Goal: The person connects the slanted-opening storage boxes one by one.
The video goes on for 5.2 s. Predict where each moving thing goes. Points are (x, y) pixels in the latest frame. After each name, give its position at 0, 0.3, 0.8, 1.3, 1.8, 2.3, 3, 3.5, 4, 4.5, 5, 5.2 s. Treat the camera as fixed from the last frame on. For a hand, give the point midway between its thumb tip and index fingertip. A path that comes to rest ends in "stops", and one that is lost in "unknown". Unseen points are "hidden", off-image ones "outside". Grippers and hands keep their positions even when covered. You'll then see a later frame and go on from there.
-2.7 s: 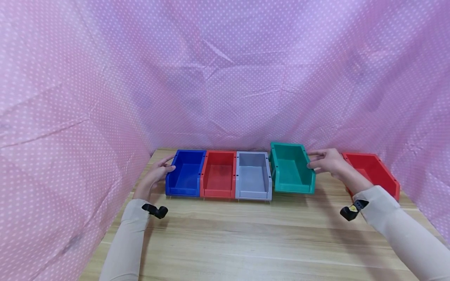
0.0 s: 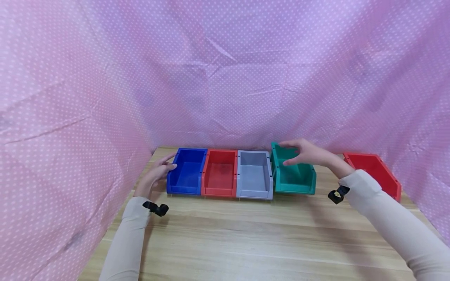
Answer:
right hand: (281, 154) (275, 159) (274, 160) (274, 161) (273, 162) (273, 163) (273, 164) stops

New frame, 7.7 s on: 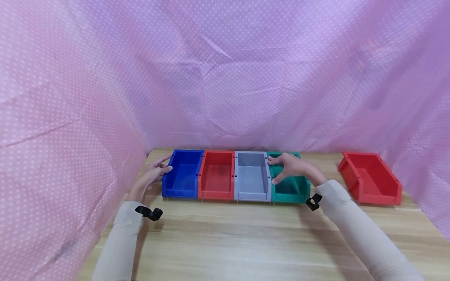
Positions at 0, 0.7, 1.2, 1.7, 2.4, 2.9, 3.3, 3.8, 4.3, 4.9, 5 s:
red storage box: (371, 178) (371, 178) (371, 178) (371, 178) (371, 179) (362, 179) (355, 179) (347, 179) (338, 169) (333, 169) (333, 169)
right hand: (268, 173) (269, 173) (287, 165) (346, 160) (386, 168) unknown

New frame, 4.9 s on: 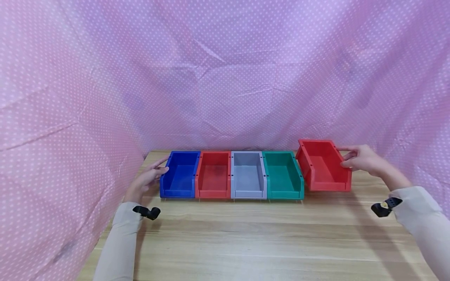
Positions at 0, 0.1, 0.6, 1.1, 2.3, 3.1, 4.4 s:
right hand: (341, 158) (340, 158) (341, 159) (340, 159) (336, 159) (309, 158) (303, 164)

